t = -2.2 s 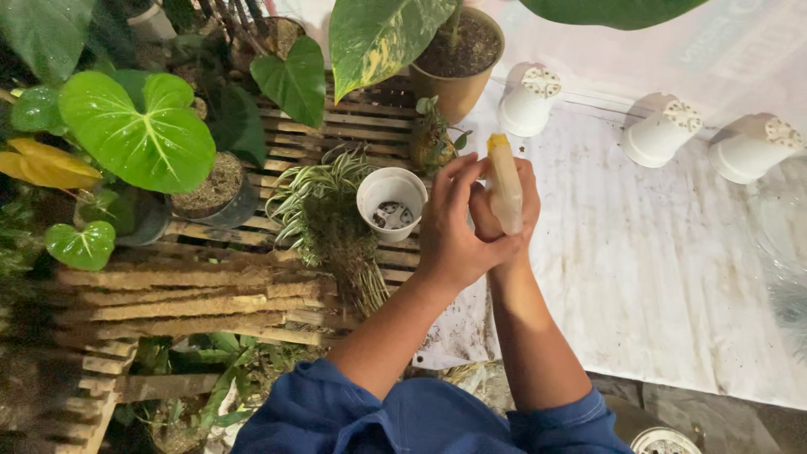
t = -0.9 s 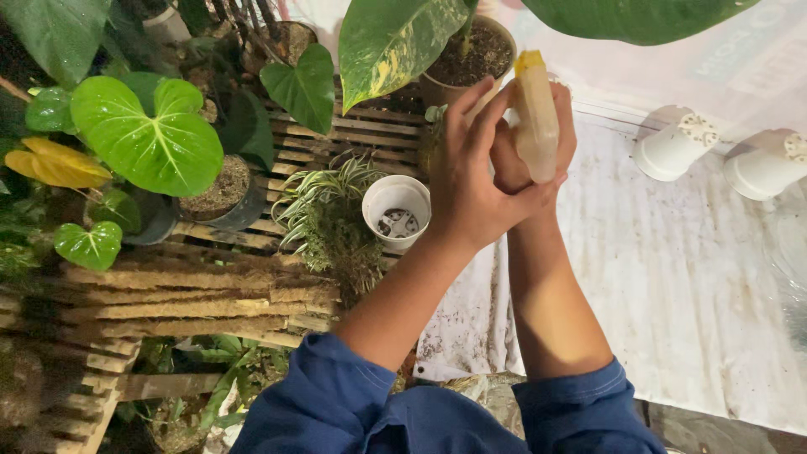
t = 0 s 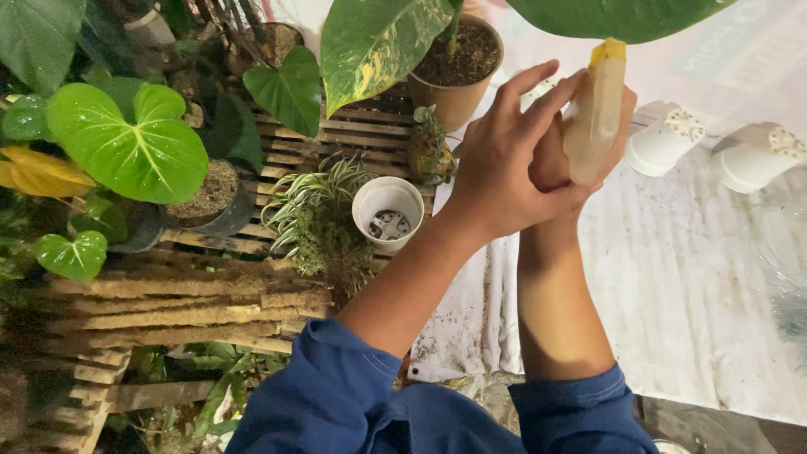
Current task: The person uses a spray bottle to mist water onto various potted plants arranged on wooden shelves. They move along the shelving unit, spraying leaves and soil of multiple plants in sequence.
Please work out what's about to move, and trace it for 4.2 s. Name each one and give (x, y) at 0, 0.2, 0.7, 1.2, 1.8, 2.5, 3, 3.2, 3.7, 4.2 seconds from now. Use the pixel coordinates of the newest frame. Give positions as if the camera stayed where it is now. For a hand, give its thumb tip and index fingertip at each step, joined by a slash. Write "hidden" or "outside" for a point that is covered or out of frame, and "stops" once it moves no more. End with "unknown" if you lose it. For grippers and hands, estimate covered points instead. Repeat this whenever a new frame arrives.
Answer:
clear spray bottle with yellow nozzle: (593, 120) (576, 149) (515, 210) (479, 217) (447, 221) (452, 225) (498, 230) (515, 235) (583, 204) (593, 223)
left hand: (593, 188)/(569, 84) (579, 210)/(559, 108) (531, 258)/(501, 173) (503, 258)/(457, 185) (475, 258)/(427, 183) (463, 283)/(433, 184) (501, 306)/(467, 190) (511, 310)/(490, 193) (576, 281)/(566, 164) (577, 285)/(590, 185)
right hand: (550, 97)/(576, 85) (532, 133)/(558, 116) (484, 203)/(504, 183) (450, 218)/(466, 194) (423, 217)/(441, 194) (424, 209)/(449, 188) (457, 205)/(496, 181) (465, 203)/(509, 184) (530, 171)/(576, 151) (552, 197)/(582, 190)

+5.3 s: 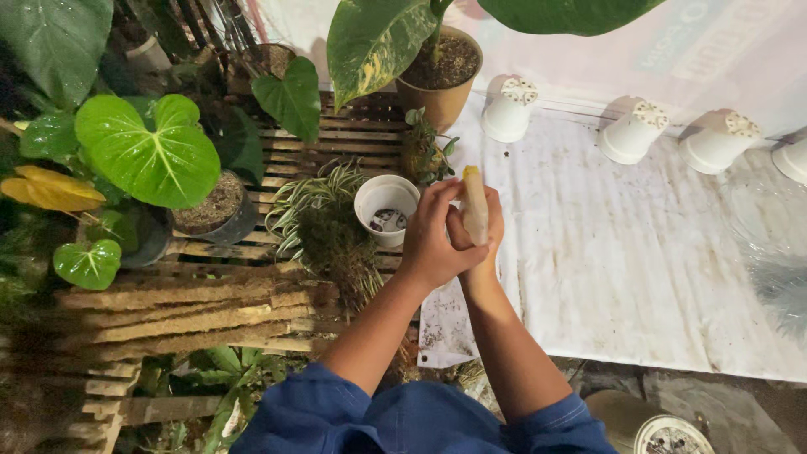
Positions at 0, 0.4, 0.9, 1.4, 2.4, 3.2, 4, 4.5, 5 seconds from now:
clear spray bottle with yellow nozzle: (474, 209) (448, 207) (452, 196) (482, 195) (545, 139) (517, 215) (429, 241) (461, 227) (446, 181)
left hand: (488, 242)/(460, 183) (473, 234)/(430, 184) (472, 229)/(434, 172) (496, 232)/(464, 167) (542, 197)/(529, 99) (529, 256)/(498, 184) (450, 271)/(404, 215) (469, 276)/(441, 196) (465, 237)/(412, 147)
right hand: (453, 208)/(467, 193) (424, 211)/(435, 190) (428, 196)/(442, 176) (458, 193)/(472, 172) (501, 129)/(525, 113) (490, 204)/(505, 192) (405, 236)/(420, 222) (436, 218)/(452, 201) (425, 167)/(440, 143)

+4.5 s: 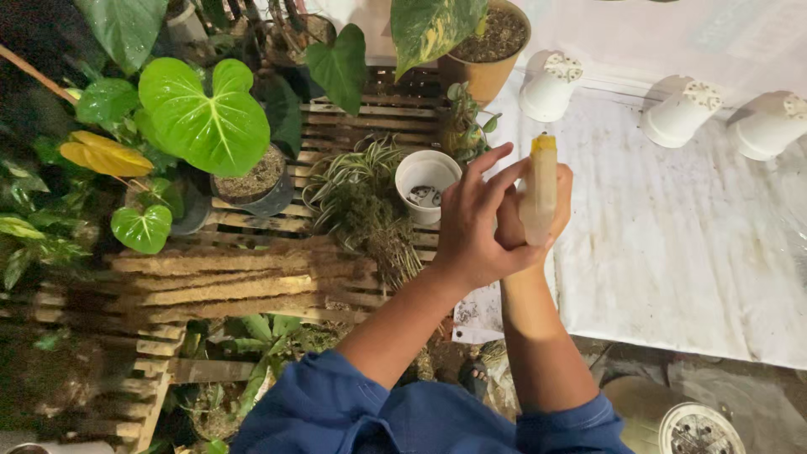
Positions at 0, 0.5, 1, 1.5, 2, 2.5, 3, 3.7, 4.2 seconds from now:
clear spray bottle with yellow nozzle: (538, 194) (539, 142) (520, 89) (639, 19) (713, 16) (632, 136) (527, 23) (359, 70) (363, 194)
left hand: (546, 243)/(524, 161) (559, 199)/(517, 102) (549, 145)/(508, 37) (646, 84)/outside (706, 83)/outside (635, 182)/(632, 101) (562, 79)/outside (409, 114)/(318, 43) (398, 218)/(336, 186)
right hand: (507, 186)/(526, 168) (510, 129)/(529, 104) (479, 81)/(506, 58) (590, 14)/outside (665, 5)/outside (591, 126)/(612, 116) (481, 34)/outside (326, 92)/(327, 48) (342, 205)/(345, 184)

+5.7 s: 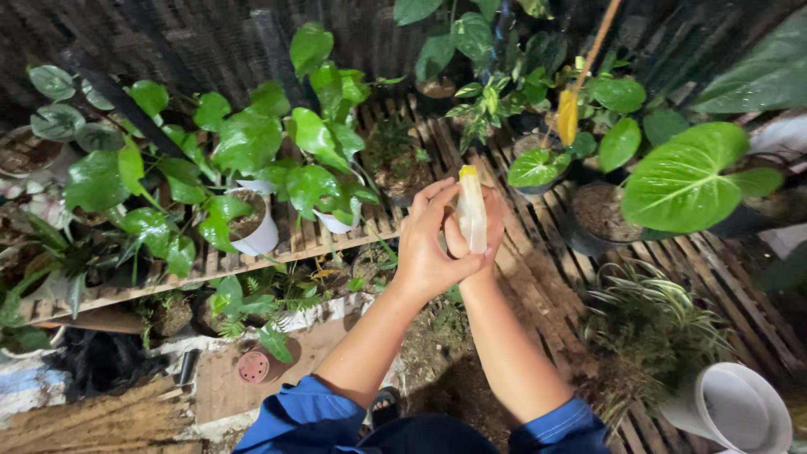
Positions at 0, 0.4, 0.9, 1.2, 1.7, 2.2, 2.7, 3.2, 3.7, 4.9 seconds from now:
clear spray bottle with yellow nozzle: (472, 213) (390, 221) (309, 264) (275, 278) (258, 301) (268, 327) (251, 325) (95, 352) outside outside
left hand: (485, 254)/(455, 185) (406, 255)/(365, 195) (332, 289)/(278, 245) (302, 298)/(237, 263) (289, 315)/(218, 297) (304, 334)/(229, 336) (291, 341)/(216, 335) (142, 366)/(56, 364) outside outside
right hand: (449, 211)/(463, 196) (373, 223)/(384, 204) (296, 271)/(297, 248) (266, 284)/(265, 264) (250, 310)/(242, 292) (260, 337)/(244, 325) (234, 343)/(226, 329) (84, 369)/(83, 360) outside outside

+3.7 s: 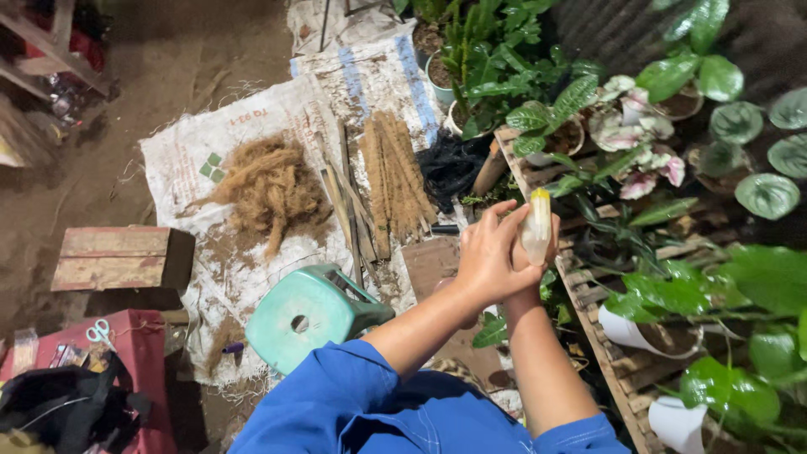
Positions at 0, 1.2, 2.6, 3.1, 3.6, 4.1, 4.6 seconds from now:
clear spray bottle with yellow nozzle: (536, 230) (555, 57) outside outside outside outside outside
left hand: (536, 269)/(524, 206) (563, 84)/(546, 32) (401, 30)/(391, 11) outside outside outside outside
right hand: (544, 231)/(522, 223) (561, 54)/(541, 47) outside outside outside outside outside

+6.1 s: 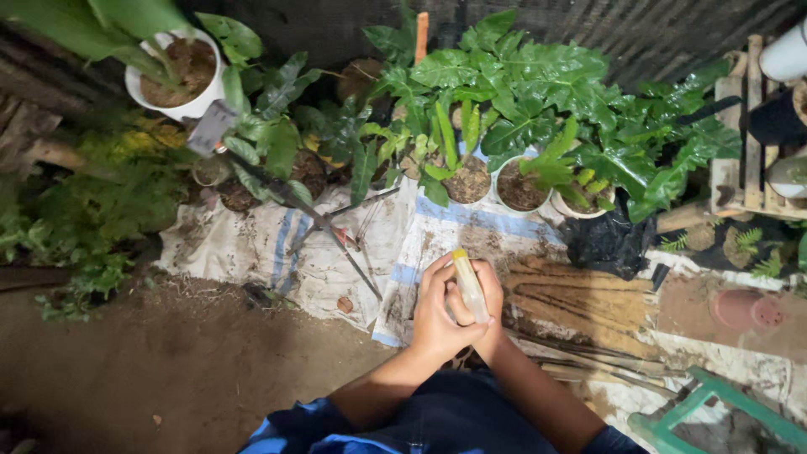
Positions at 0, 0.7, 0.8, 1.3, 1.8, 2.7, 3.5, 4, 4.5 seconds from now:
clear spray bottle with yellow nozzle: (469, 289) (425, 310) (422, 313) (348, 423) outside outside outside outside outside
left hand: (488, 321)/(456, 264) (459, 343)/(393, 287) (456, 351)/(385, 289) outside outside outside outside outside outside
right hand: (454, 284)/(463, 268) (402, 309)/(408, 286) (397, 311)/(402, 289) (295, 438)/(298, 375) outside outside outside outside outside

